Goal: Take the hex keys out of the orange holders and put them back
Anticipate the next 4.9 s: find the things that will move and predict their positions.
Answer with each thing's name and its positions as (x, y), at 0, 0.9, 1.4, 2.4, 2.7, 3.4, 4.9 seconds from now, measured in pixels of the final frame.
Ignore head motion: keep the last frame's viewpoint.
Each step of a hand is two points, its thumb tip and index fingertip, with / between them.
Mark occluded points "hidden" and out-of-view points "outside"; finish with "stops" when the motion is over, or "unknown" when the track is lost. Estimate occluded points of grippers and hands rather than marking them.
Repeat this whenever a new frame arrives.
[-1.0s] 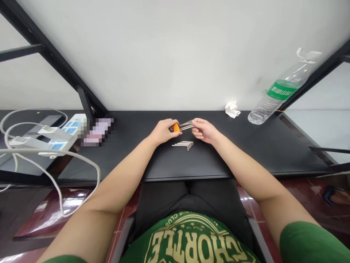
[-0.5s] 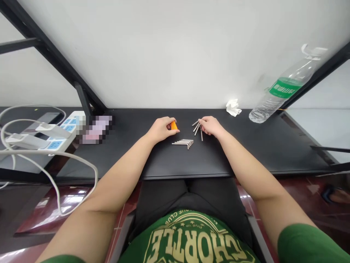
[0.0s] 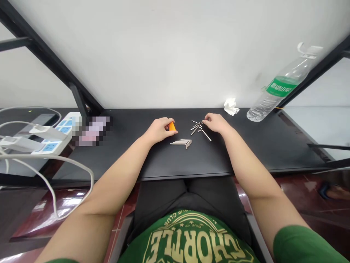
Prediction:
right hand: (204, 121)/(204, 121) (199, 128)/(198, 128) (202, 124)/(199, 126) (212, 120)/(209, 118) (206, 121)/(204, 120) (204, 122)/(202, 123) (199, 129)/(197, 130)

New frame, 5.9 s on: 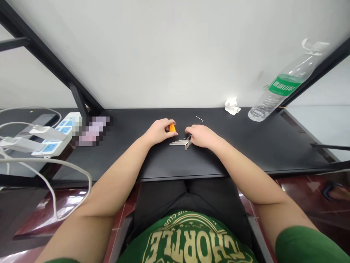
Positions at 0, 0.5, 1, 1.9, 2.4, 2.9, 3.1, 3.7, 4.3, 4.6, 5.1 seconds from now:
right hand: (193, 137)/(188, 136) (194, 128)/(193, 126) (194, 130)/(196, 134) (199, 123)/(199, 123) (200, 128)/(200, 130) (194, 130)/(191, 130) (189, 139)/(186, 141) (184, 127)/(182, 128) (203, 117)/(203, 121) (205, 122)/(206, 125) (203, 123)/(198, 124)

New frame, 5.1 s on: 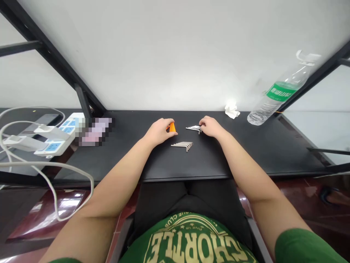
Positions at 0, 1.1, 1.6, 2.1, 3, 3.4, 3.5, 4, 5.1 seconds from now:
orange hex key holder: (172, 127) (168, 124) (163, 122) (164, 121) (170, 131) (173, 131) (174, 131) (177, 129) (173, 127)
large silver hex key: (180, 146) (180, 146) (180, 146) (180, 146) (180, 134) (181, 135) (180, 134) (180, 134) (174, 133)
silver hex key: hidden (182, 145) (182, 145) (182, 145) (182, 145) (182, 145) (182, 145) (182, 145) (184, 131)
left hand: (176, 134)/(175, 124) (172, 130)/(170, 120) (168, 126)/(166, 115) (170, 128)/(167, 117) (172, 138)/(173, 131) (175, 139)/(179, 130) (176, 139)/(181, 130) (179, 136)/(181, 121) (173, 135)/(176, 125)

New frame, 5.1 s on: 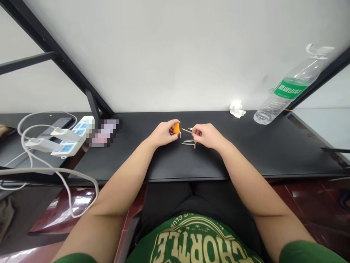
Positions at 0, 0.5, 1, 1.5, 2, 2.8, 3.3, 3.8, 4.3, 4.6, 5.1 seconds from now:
orange hex key holder: (177, 128) (180, 131) (181, 131) (177, 128) (179, 129) (180, 131) (186, 134) (179, 130) stops
silver hex key: (188, 144) (188, 144) (188, 144) (187, 144) (188, 133) (188, 133) (189, 135) hidden hidden hidden hidden
silver hex key: hidden hidden hidden hidden (189, 142) (189, 142) (189, 142) (189, 142) (189, 144) (189, 144) (189, 132)
left hand: (177, 136)/(180, 126) (181, 137)/(184, 127) (182, 137)/(184, 130) (176, 135)/(180, 123) (179, 136)/(183, 125) (181, 138)/(185, 128) (184, 139)/(187, 132) (178, 136)/(181, 128) (179, 137)/(183, 127) stops
right hand: (195, 137)/(194, 138) (191, 133)/(191, 136) (186, 133)/(190, 136) (195, 148)/(195, 149) (196, 139)/(194, 138) (195, 137)/(194, 136) (185, 133)/(191, 134) (196, 141)/(195, 143) (196, 148)/(195, 147) (196, 148)/(195, 147) (197, 136)/(195, 136)

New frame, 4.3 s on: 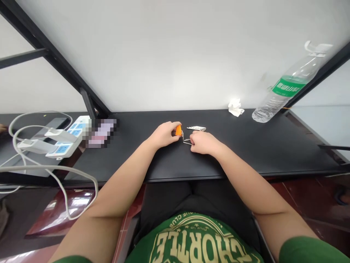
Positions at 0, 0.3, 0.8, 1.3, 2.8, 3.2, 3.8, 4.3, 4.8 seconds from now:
silver hex key: (188, 143) (188, 143) (188, 131) (189, 131) hidden hidden hidden hidden hidden
small silver hex key: hidden hidden (190, 140) (190, 140) (190, 140) (190, 140) (193, 129) stops
right hand: (195, 147)/(194, 146) (195, 147)/(195, 146) (196, 135)/(194, 135) (194, 133)/(193, 134) (196, 138)/(196, 140) (196, 138)/(195, 142) (198, 137)/(197, 135) (197, 135)/(195, 134) (197, 134)/(196, 134)

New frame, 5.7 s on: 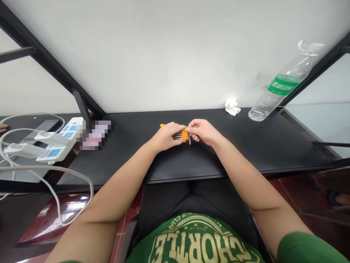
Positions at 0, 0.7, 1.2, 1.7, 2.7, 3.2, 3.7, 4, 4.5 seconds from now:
orange hex key holder: (184, 134) (182, 133) (180, 131) (180, 132) (186, 137) (186, 136) (186, 136) (177, 129) (181, 133)
left hand: (183, 140)/(187, 130) (180, 138)/(184, 129) (179, 137)/(182, 126) (179, 138)/(182, 127) (184, 142)/(190, 132) (187, 141)/(190, 130) (185, 139)/(188, 132) (178, 134)/(180, 124) (180, 138)/(185, 128)
right hand: (183, 130)/(190, 130) (191, 133)/(190, 134) (194, 137)/(192, 139) (193, 141)/(194, 140) (188, 134)/(192, 133) (188, 131)/(191, 130) (189, 131)/(190, 131) (195, 136)/(193, 137) (195, 140)/(195, 138)

